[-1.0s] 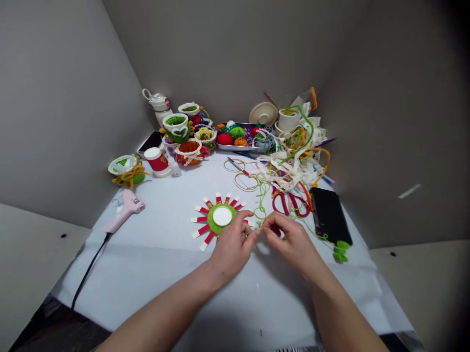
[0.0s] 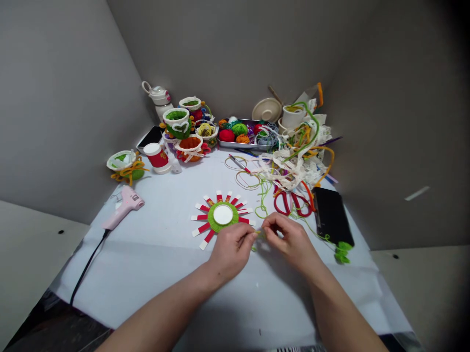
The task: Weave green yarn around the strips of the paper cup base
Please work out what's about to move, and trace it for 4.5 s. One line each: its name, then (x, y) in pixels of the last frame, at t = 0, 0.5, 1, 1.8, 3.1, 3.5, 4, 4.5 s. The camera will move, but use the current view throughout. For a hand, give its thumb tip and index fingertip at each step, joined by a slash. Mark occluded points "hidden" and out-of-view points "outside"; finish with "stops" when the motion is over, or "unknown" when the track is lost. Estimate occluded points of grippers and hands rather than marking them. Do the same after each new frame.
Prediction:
green yarn strand: (260, 232) (258, 233) (258, 236) (259, 239) (265, 246) (262, 250) (263, 253) (267, 251)
left hand: (255, 233)/(256, 242) (254, 235)/(258, 244) (256, 238)/(255, 247) (258, 238)/(256, 249) (259, 247)/(259, 254) (258, 252)/(261, 260) (260, 259)/(259, 272) (261, 255)/(259, 264)
right hand: (264, 229)/(264, 232) (262, 233)/(263, 238) (263, 238)/(264, 245) (267, 238)/(260, 240) (313, 318)/(303, 319) (268, 253)/(264, 255) (267, 253)/(271, 260) (273, 246)/(279, 261)

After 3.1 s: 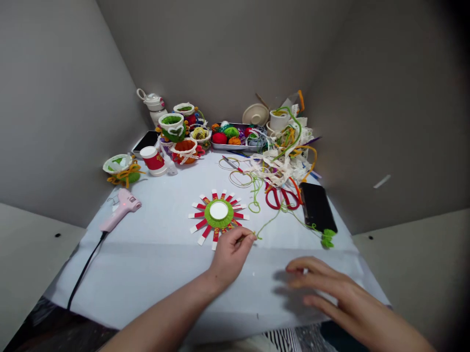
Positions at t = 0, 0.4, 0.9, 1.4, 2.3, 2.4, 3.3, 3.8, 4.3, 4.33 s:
small green yarn ball: (328, 239) (328, 239) (328, 239) (328, 239) (328, 239) (328, 239) (329, 239) (344, 213) (261, 216) (259, 217)
green yarn strand: (258, 236) (255, 239) (257, 241) (260, 239) (259, 239) (264, 245) (260, 238) (267, 236) (255, 243) (256, 243)
left hand: (252, 236)/(253, 244) (251, 241)/(255, 248) (254, 246)/(254, 259) (254, 243)/(253, 253) (255, 240)/(255, 249) (257, 241)/(259, 249) (256, 239)/(254, 250) (260, 250)/(263, 259) (248, 224)/(241, 212) (252, 227)/(243, 213)
right hand: (302, 292)/(293, 295) (260, 241)/(257, 243) (260, 241)/(264, 247) (265, 234)/(270, 247) (280, 248)/(280, 260) (276, 242)/(272, 249) (309, 227)/(312, 229) (333, 214)/(342, 205) (257, 219)/(258, 206) (256, 220)/(255, 210)

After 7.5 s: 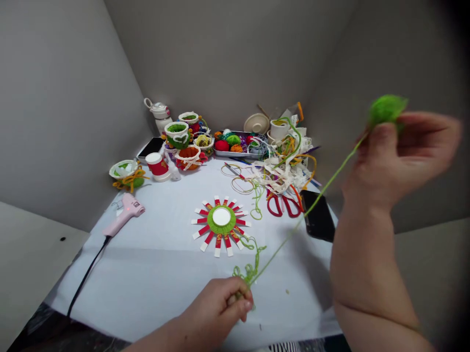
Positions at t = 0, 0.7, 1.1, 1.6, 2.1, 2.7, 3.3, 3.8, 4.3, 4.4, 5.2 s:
small green yarn ball: (386, 110) (244, 172) stops
green yarn strand: (251, 272) (282, 241) (269, 220) (251, 226) (278, 224) (238, 235) (238, 235) (239, 235) (235, 247) (235, 254) (239, 229)
left hand: (249, 307)/(249, 309) (277, 238)/(283, 227) (224, 218)/(228, 209) (223, 225)/(231, 215) (219, 231)/(234, 225) (218, 233)/(232, 226) (217, 233)/(232, 226) (226, 235)/(231, 223) (218, 229)/(229, 221) (218, 229)/(228, 222) (218, 229)/(229, 225)
right hand: (370, 126)/(385, 123) (293, 239)/(287, 236) (273, 214)/(267, 205) (256, 223)/(258, 230) (280, 205)/(286, 209) (244, 236)/(239, 237) (241, 236)/(244, 241) (242, 236)/(243, 241) (240, 250)/(236, 256) (240, 259)/(236, 267) (241, 227)/(245, 235)

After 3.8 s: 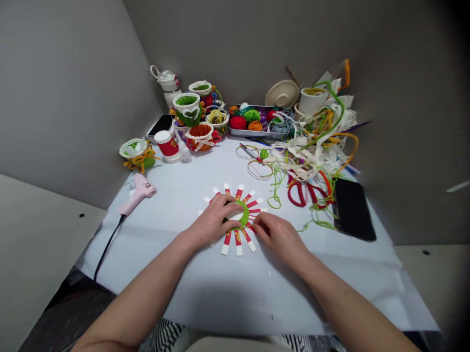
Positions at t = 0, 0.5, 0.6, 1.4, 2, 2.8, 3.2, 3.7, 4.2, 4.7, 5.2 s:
green yarn strand: (253, 224) (249, 237) (248, 244) (253, 218) (252, 220) (248, 251) (257, 239) (251, 220) (252, 231) (254, 253) (254, 213)
left hand: (239, 223)/(245, 211) (230, 216)/(242, 209) (231, 216)/(242, 209) (230, 216)/(243, 213) (238, 219)/(245, 207) (238, 226)/(245, 215) (238, 227)/(246, 215) (234, 218)/(246, 216) (238, 224)/(248, 214) (232, 223)/(247, 216) (232, 223)/(247, 217)
right hand: (256, 224)/(258, 231) (254, 240)/(249, 246) (254, 250)/(249, 256) (256, 216)/(259, 225) (256, 220)/(258, 227) (253, 254)/(249, 258) (261, 240)/(260, 247) (254, 220)/(257, 227) (255, 231)/(253, 236) (261, 260)/(252, 261) (259, 216)/(258, 223)

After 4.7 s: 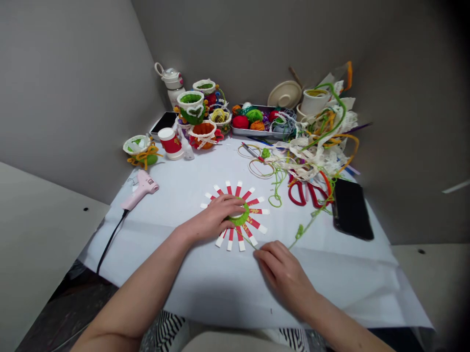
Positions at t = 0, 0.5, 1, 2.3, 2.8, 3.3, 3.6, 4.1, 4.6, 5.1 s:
green yarn strand: (255, 249) (255, 211) (254, 212) (257, 214) (252, 221) (257, 236) (262, 250) (254, 212) (253, 213) (256, 233)
left hand: (233, 220)/(248, 213) (234, 219)/(248, 214) (241, 220)/(246, 205) (235, 222)/(246, 219) (239, 224)/(246, 222) (241, 229)/(244, 227) (246, 233)/(244, 228) (243, 224)/(246, 227) (239, 223)/(245, 209) (240, 226)/(245, 218)
right hand: (261, 255)/(253, 256) (260, 214)/(259, 221) (257, 213)/(256, 218) (259, 213)/(261, 220) (254, 220)/(255, 226) (265, 239)/(258, 240) (271, 254)/(263, 256) (257, 213)/(259, 220) (255, 214)/(256, 220) (263, 236)/(255, 238)

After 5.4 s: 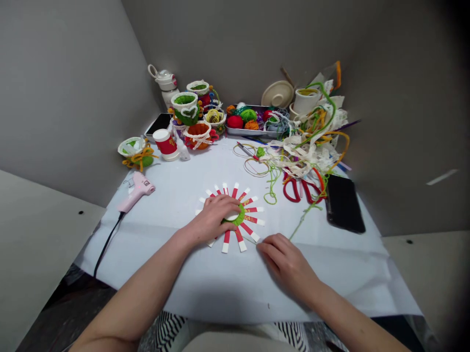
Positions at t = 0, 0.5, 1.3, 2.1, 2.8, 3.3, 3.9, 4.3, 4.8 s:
green yarn strand: (257, 244) (250, 208) (252, 222) (254, 209) (251, 206) (250, 220) (255, 244) (250, 218) (249, 212)
left hand: (238, 225)/(241, 217) (235, 222)/(242, 218) (235, 224)/(241, 223) (235, 226)/(242, 226) (233, 220)/(242, 206) (229, 219)/(241, 215) (238, 225)/(240, 215) (237, 227)/(241, 216) (234, 220)/(239, 206)
right hand: (266, 248)/(256, 250) (255, 210)/(252, 216) (258, 226)/(250, 229) (259, 210)/(256, 216) (254, 208)/(252, 213) (254, 223)/(249, 227) (261, 247)/(255, 250) (254, 217)/(253, 223) (250, 211)/(252, 217)

